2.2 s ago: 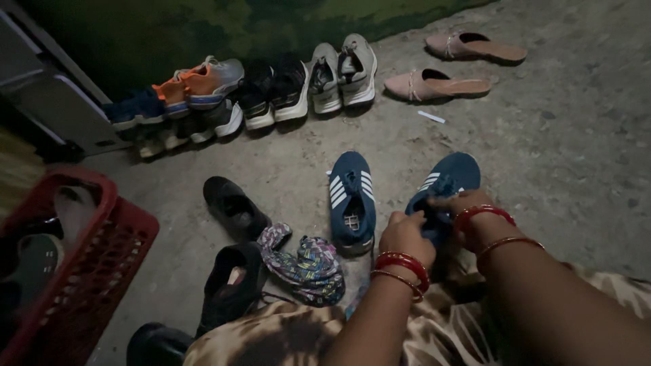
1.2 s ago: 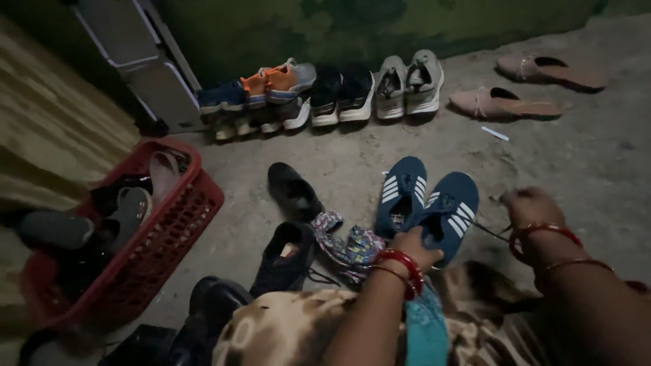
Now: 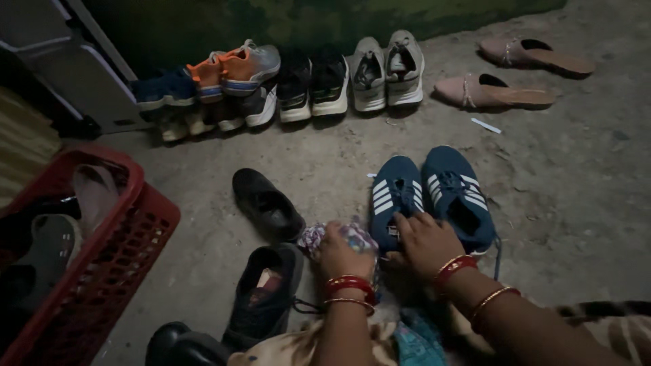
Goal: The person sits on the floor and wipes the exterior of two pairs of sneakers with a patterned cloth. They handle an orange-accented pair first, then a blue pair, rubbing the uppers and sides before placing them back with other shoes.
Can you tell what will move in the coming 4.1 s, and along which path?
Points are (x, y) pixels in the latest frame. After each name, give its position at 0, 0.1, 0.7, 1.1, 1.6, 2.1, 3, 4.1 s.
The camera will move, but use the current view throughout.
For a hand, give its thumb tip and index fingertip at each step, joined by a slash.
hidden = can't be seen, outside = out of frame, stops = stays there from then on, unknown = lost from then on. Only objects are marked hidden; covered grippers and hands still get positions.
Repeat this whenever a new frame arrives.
blue sneaker with white stripes: (397, 201) (402, 203) (420, 228) (420, 239) (421, 240) (412, 258) (408, 257) (404, 253)
multicolored patterned cloth: (344, 244) (346, 242) (365, 223) (333, 269) stops
left hand: (367, 246)/(338, 221) (359, 242)/(331, 228) (356, 229)/(346, 202) (417, 244)/(394, 236) (416, 246)/(402, 218) (399, 233)/(397, 227) (375, 217)/(344, 192) (399, 271)/(379, 246)
right hand: (390, 252)/(399, 219) (397, 256)/(412, 237) (453, 234)/(433, 211) (453, 249)/(443, 234) (437, 247)/(433, 216) (468, 195)/(464, 194) (459, 209)/(461, 203) (454, 269)/(449, 260)

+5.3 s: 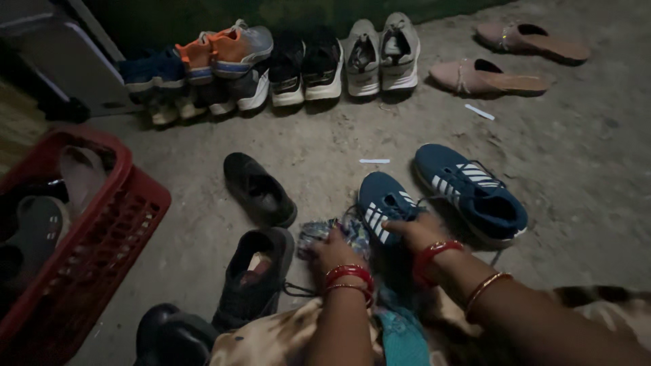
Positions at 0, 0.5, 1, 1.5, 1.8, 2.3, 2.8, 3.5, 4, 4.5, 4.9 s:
blue sneaker with white stripes: (393, 220) (387, 220) (432, 219) (440, 222) (428, 242) (416, 234) (431, 234) (397, 203) (430, 230) (441, 232) (418, 227)
multicolored patterned cloth: (333, 240) (371, 227) (387, 217) (420, 223) (417, 217) (392, 201) (449, 208) (356, 233) (462, 179) (488, 183) (417, 197)
left hand: (348, 245)/(335, 231) (368, 211)/(348, 202) (434, 234)/(420, 206) (462, 259)/(438, 222) (399, 197)/(382, 179) (372, 198)/(365, 179) (437, 208)/(423, 184) (347, 227)/(319, 226) (433, 178)/(412, 169) (451, 205)/(437, 169) (400, 177)/(387, 183)
right hand: (386, 224)/(404, 231) (400, 253)/(390, 215) (429, 217)/(414, 204) (440, 229)/(424, 209) (435, 228)/(417, 210) (429, 233)/(418, 210) (440, 220)/(434, 217) (414, 208)/(429, 193) (430, 244)/(416, 188) (416, 215)/(419, 187) (434, 235)/(411, 189)

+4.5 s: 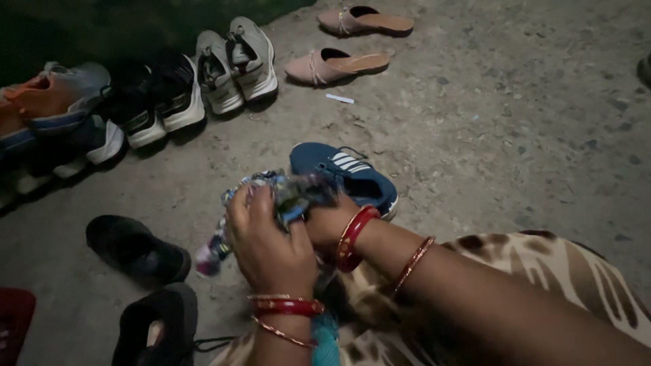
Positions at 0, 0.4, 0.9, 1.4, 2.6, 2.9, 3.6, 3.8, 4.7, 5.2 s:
blue sneaker with white stripes: (310, 236) (285, 240) (277, 256) (298, 222) (296, 235) (296, 232) (278, 232) (264, 247) (292, 236) (296, 243)
multicolored patterned cloth: (279, 200) (261, 219) (242, 242) (227, 223) (255, 215) (259, 220) (237, 246) (286, 221) (248, 269) (253, 272)
left hand: (293, 215)/(268, 184) (253, 196)/(248, 204) (241, 225)/(238, 220) (241, 213)/(215, 201) (273, 218)/(254, 216) (253, 235)/(234, 222) (219, 247)/(220, 239) (276, 234)/(268, 201) (219, 253)/(212, 246) (234, 249)/(231, 256)
right hand: (283, 228)/(276, 200) (303, 243)/(267, 204) (310, 259)/(265, 219) (317, 219)/(319, 177) (316, 228)/(290, 187) (324, 220)/(306, 191) (307, 221)/(296, 202) (307, 227)/(289, 208) (325, 216)/(312, 201) (327, 219)/(323, 201)

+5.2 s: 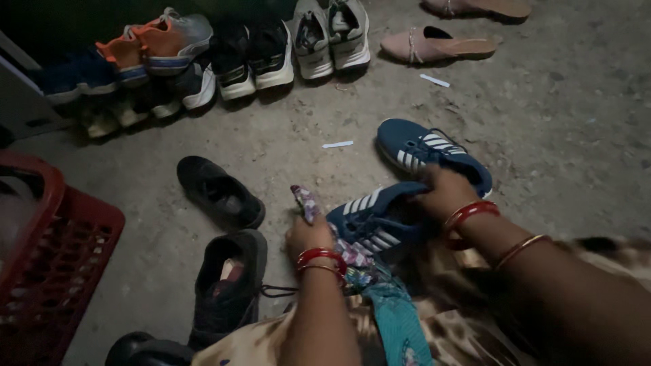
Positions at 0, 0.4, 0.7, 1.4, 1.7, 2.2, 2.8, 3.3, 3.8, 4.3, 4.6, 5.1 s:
blue sneaker with white stripes: (379, 217) (382, 216) (380, 214) (392, 216) (380, 218) (385, 227) (378, 192) (380, 189) (392, 188) (369, 221) (392, 177) (380, 215)
multicolored patterned cloth: (332, 236) (336, 225) (334, 216) (371, 198) (350, 207) (351, 237) (322, 179) (351, 181) (348, 182) (324, 184) (368, 175) (339, 179)
left hand: (319, 210)/(312, 216) (337, 218)/(308, 209) (338, 219)/(307, 207) (371, 216)/(361, 186) (331, 207)/(332, 192) (326, 227)/(326, 223) (319, 198)/(326, 169) (360, 211)/(373, 173) (367, 201)/(353, 170) (322, 189)/(306, 169) (377, 204)/(371, 150) (343, 189)/(314, 171)
right hand: (416, 198)/(414, 180) (383, 223)/(405, 219) (387, 225)/(397, 211) (400, 204)/(403, 199) (393, 216)/(388, 197) (397, 243)/(378, 231) (393, 193)/(392, 171) (399, 191)/(385, 171) (405, 172)/(404, 162) (379, 222)/(373, 201) (412, 157)/(394, 158) (382, 214)/(378, 191)

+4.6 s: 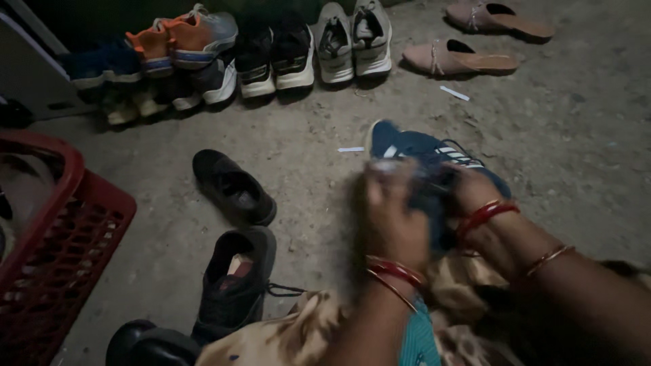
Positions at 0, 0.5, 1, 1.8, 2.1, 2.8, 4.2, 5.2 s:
blue sneaker with white stripes: (421, 183) (405, 220) (391, 185) (404, 201) hidden hidden (431, 191) (419, 208)
multicolored patterned cloth: (404, 178) (368, 180) (328, 209) (345, 215) (402, 159) (406, 174) (383, 172) (400, 186)
left hand: (409, 208)/(410, 153) (371, 190)/(344, 169) (330, 191)/(297, 191) (345, 203)/(334, 205) (440, 169)/(429, 139) (427, 181)/(402, 160) (397, 181)/(386, 179) (403, 201)/(383, 177)
right hand: (444, 165)/(425, 165) (407, 219)/(405, 196) (445, 154)/(447, 147) (430, 202)/(437, 139) (416, 195)/(417, 171) (408, 214)/(402, 181) (452, 200)/(437, 144) (428, 214)/(419, 171)

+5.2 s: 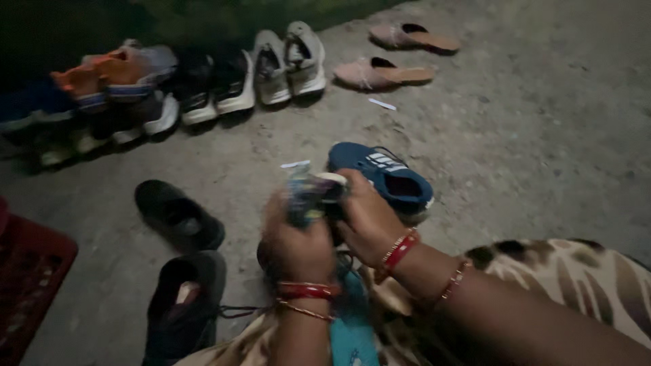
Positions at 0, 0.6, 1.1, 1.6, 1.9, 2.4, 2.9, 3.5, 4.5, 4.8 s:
blue sneaker with white stripes: (325, 216) (320, 227) (319, 197) (317, 203) (298, 202) (316, 200) (339, 219) (318, 200) (319, 192) (320, 189)
multicolored patterned cloth: (307, 197) (281, 212) (288, 191) (254, 197) (326, 193) (251, 219) (320, 187) (282, 225) (303, 147) (280, 171)
left hand: (311, 211)/(291, 191) (285, 218)/(272, 214) (316, 215)/(297, 193) (279, 213)/(244, 199) (346, 231)/(324, 204) (238, 210)/(211, 215) (323, 210)/(298, 176) (263, 211)/(258, 207) (311, 168)/(287, 143) (270, 174)/(260, 164)
right hand: (335, 219)/(320, 182) (336, 225)/(324, 191) (361, 192)/(361, 170) (348, 184)/(346, 186) (342, 183)/(330, 190) (345, 183)/(348, 183) (331, 195)/(322, 204) (335, 203)/(341, 175) (322, 184)/(318, 163) (329, 213)/(334, 199)

